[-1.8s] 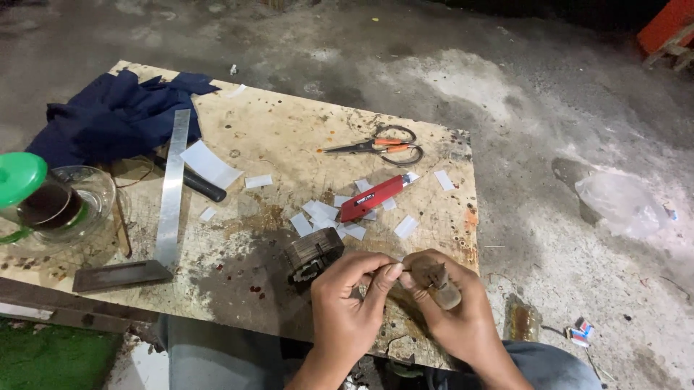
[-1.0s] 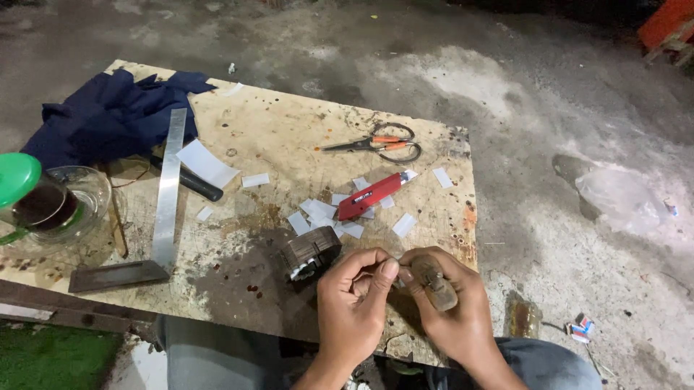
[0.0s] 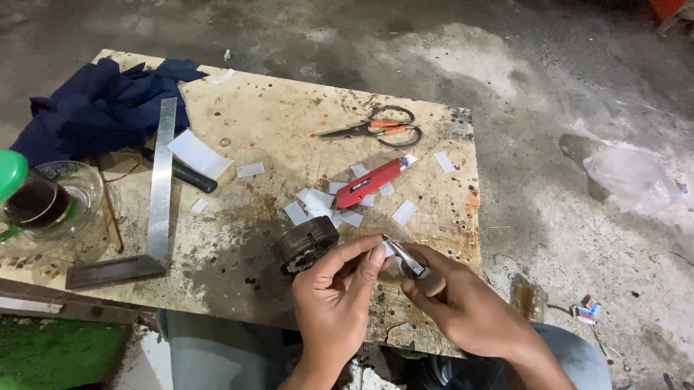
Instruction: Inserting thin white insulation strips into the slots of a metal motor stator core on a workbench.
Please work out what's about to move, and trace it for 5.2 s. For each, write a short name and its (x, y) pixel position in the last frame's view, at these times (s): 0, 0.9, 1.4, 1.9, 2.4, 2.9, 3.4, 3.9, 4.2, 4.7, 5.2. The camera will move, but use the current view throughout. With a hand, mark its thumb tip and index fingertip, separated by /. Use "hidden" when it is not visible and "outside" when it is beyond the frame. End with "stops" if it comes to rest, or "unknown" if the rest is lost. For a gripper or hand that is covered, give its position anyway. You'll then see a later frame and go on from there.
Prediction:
yellow-handled needle-nose pliers: (420, 272) (413, 219) (421, 218) stops
white insulation strip: (388, 248) (384, 251) (408, 250) (402, 257) (387, 242) (418, 242) (401, 248) (399, 256) (401, 249) (382, 247) (385, 254)
left hand: (383, 261)/(380, 239) (373, 250)/(376, 221) (403, 260)/(407, 244) (394, 267)/(398, 250) (383, 257)/(386, 232) (406, 261)/(406, 238) (399, 262)/(397, 246) (386, 267)/(395, 249) (395, 267)/(391, 244) (381, 259)/(378, 234) (384, 262)/(384, 236)
right hand: (402, 288)/(388, 254) (403, 252)/(407, 203) (413, 261)/(415, 239) (410, 261)/(407, 244) (401, 263)/(398, 227) (415, 248)/(416, 223) (409, 258)/(405, 240) (405, 256)/(396, 243) (413, 252)/(401, 234) (390, 275)/(386, 252) (395, 275)/(392, 250)

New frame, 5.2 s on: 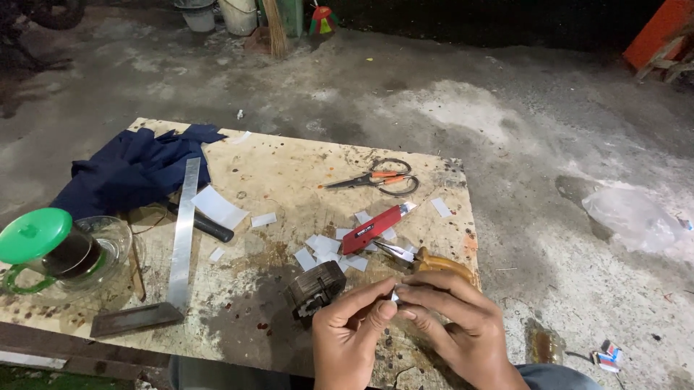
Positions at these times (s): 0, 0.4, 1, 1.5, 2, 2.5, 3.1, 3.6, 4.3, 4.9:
white insulation strip: (395, 296) (391, 299) (396, 303) (364, 305) (347, 307) hidden hidden hidden hidden hidden
metal motor stator core: (316, 289) (316, 289) (316, 289) (319, 285) (332, 287) (330, 289) (327, 284) (334, 285) (339, 292) (342, 295)
left hand: (394, 303)/(392, 279) (393, 307)/(393, 289) (382, 310)/(387, 295) (328, 302)/(312, 264) (337, 298)/(327, 268) (342, 308)/(323, 282) (331, 298)/(318, 277) (336, 298)/(327, 271) (341, 308)/(339, 275) (345, 317)/(340, 283)
right hand: (404, 315)/(401, 291) (403, 323)/(390, 303) (408, 321)/(406, 299) (377, 315)/(371, 306) (363, 319)/(357, 305) (366, 305)/(355, 297) (344, 324)/(347, 301) (359, 317)/(352, 302) (353, 323)/(362, 306) (372, 297)/(373, 295)

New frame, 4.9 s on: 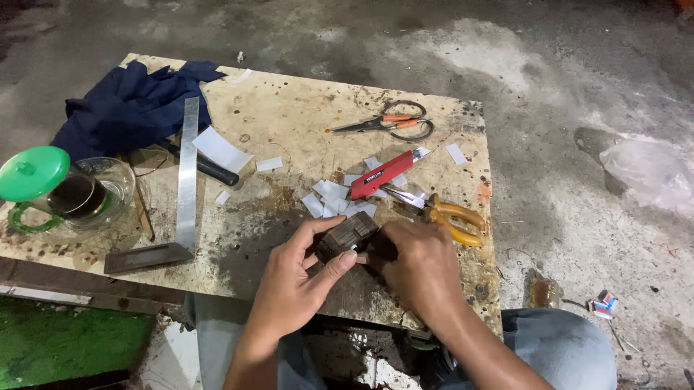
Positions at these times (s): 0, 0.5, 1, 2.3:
metal motor stator core: (348, 237) (345, 240) (347, 239) (323, 230)
left hand: (351, 258)/(346, 226) (319, 239)/(332, 230) (333, 228)/(336, 234) (338, 246)/(306, 209)
right hand: (379, 241)/(380, 239) (394, 256)/(366, 260) (395, 253)/(366, 203) (419, 247)/(416, 226)

